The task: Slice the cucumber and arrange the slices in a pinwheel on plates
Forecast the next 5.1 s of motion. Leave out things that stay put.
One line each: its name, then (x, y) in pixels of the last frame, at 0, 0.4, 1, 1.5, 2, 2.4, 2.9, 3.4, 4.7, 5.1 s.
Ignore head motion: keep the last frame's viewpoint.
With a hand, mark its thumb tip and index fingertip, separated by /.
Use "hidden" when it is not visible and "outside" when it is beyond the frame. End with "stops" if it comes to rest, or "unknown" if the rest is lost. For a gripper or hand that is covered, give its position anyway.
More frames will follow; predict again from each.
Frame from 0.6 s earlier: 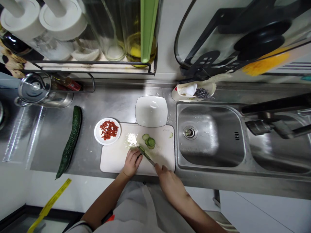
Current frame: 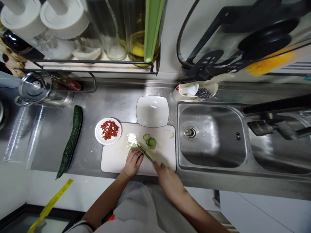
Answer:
kitchen knife: (147, 154) (146, 152) (145, 150) (146, 152) (152, 151) (153, 150) (166, 158) (168, 171) (154, 160) (148, 157)
short cucumber end piece: (137, 150) (137, 150) (136, 149) (130, 155) (109, 157) stops
left hand: (142, 156)/(143, 152) (142, 157)/(143, 152) (142, 157)/(143, 152) (131, 157)/(130, 151) (111, 159)/(108, 152) (145, 170)/(149, 162) (159, 161)/(160, 151) (155, 151)/(156, 146) (134, 147)/(136, 147) (133, 146)/(136, 146)
right hand: (163, 170)/(156, 165) (161, 167)/(154, 163) (158, 163)/(151, 160) (159, 164)/(154, 159) (162, 162)/(159, 155) (162, 161)/(160, 155) (168, 169)/(166, 165) (181, 188)/(175, 181) (168, 176)/(163, 170) (160, 171)/(154, 163)

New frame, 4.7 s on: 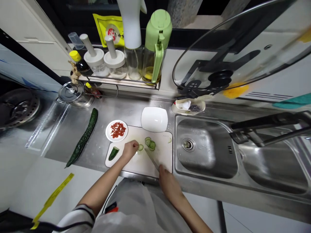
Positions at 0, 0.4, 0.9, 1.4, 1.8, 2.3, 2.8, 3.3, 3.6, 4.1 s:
kitchen knife: (153, 159) (149, 156) (149, 155) (148, 154) (153, 162) (154, 163) (154, 164) (154, 163) (154, 163) (152, 159)
thin cucumber slice: (140, 148) (140, 147) (140, 147) (140, 147) (139, 147) (132, 143) stops
thin cucumber slice: hidden hidden hidden hidden hidden hidden hidden (147, 141) (143, 149) (143, 150)
left hand: (137, 146)/(139, 147) (136, 146)/(139, 146) (136, 146)/(139, 146) (136, 146)/(139, 146) (135, 146)/(137, 146) (130, 143)/(132, 139) (147, 145)/(149, 144) (146, 144)/(147, 143) (141, 150)/(142, 149) (138, 149)/(140, 150)
right hand: (164, 174)/(160, 170) (158, 168)/(153, 162) (158, 166)/(153, 161) (158, 165)/(153, 160) (168, 177)/(160, 170) (170, 179)/(161, 171) (169, 179)/(162, 171) (170, 180)/(162, 171) (170, 180)/(162, 172) (163, 173)/(158, 167)

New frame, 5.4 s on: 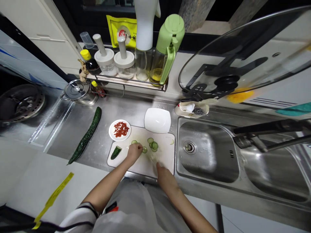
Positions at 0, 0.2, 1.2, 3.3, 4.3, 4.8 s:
thin cucumber slice: (144, 150) (145, 149) (135, 143) (134, 143) (134, 143) hidden
thin cucumber slice: hidden hidden hidden (144, 150) (143, 150) (136, 144)
left hand: (140, 148)/(143, 149) (141, 149)/(143, 149) (134, 143)/(136, 141) (139, 149)/(142, 149) (140, 149)/(142, 149) (132, 144)/(134, 144)
right hand: (163, 171)/(158, 166) (169, 181)/(162, 171) (172, 182)/(163, 172) unknown

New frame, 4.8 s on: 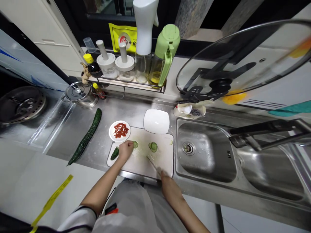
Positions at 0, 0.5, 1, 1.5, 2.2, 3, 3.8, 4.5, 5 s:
thin cucumber slice: hidden hidden hidden hidden (144, 151) (143, 150) (143, 151) (134, 144) (135, 143)
left hand: (132, 145)/(133, 145) (133, 144)/(135, 143) (154, 150)/(156, 146) (156, 149)/(155, 152) (142, 150)/(143, 152) (139, 149)/(141, 150) (139, 149)/(141, 150) (130, 143)/(132, 144) (133, 144)/(136, 141)
right hand: (168, 183)/(161, 172) (168, 182)/(161, 173) (168, 181)/(161, 173) (168, 181)/(162, 175) (168, 181)/(162, 173) (160, 169)/(155, 163) (163, 176)/(157, 168) (166, 180)/(159, 170) (165, 180)/(159, 171)

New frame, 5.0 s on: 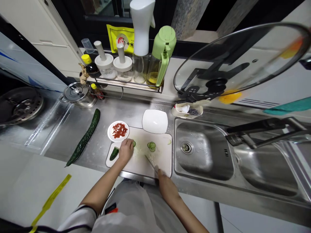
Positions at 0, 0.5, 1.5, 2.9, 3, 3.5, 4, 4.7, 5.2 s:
thin cucumber slice: hidden hidden (152, 145) (142, 151) (142, 151) (142, 150) (136, 146) (132, 144) (132, 144)
left hand: (132, 144)/(135, 141) (153, 149)/(155, 149) (151, 146)/(153, 144) (138, 149)/(140, 150) (138, 149)/(140, 150) (138, 149)/(140, 149) (133, 146)/(135, 147) (144, 148)/(147, 146) (153, 151)/(153, 153)
right hand: (164, 179)/(158, 170) (164, 178)/(159, 172) (165, 179)/(159, 171) (159, 170)/(154, 165) (159, 169)/(154, 165) (159, 169)/(154, 163) (164, 178)/(158, 170) stops

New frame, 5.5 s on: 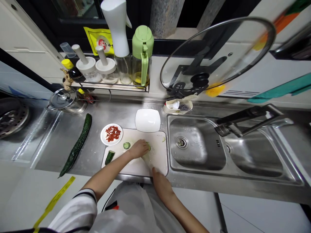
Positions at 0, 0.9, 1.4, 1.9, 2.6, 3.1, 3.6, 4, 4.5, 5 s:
kitchen knife: (149, 163) (148, 159) (145, 157) (148, 160) (149, 162) (149, 162) (151, 163) (151, 163) (149, 162) (147, 159)
thin cucumber slice: hidden (138, 149) (138, 149) (138, 149) (127, 145) stops
thin cucumber slice: hidden hidden hidden hidden hidden hidden (146, 144) (147, 145) (140, 151) (138, 151)
left hand: (148, 150)/(148, 151) (134, 149)/(136, 150) (134, 149)/(136, 149) (134, 149)/(136, 150) (123, 146)/(125, 147) (128, 144)/(130, 141) (145, 146)/(144, 145) (145, 147)/(146, 147) (136, 151)/(137, 151) (134, 151)/(137, 151)
right hand: (159, 175)/(154, 170) (159, 171)/(153, 165) (155, 166)/(150, 163) (158, 169)/(153, 164) (163, 175)/(156, 166) (162, 175)/(156, 168) (162, 174)/(157, 169) (163, 175)/(157, 168) (164, 175)/(158, 170) (158, 169)/(154, 165)

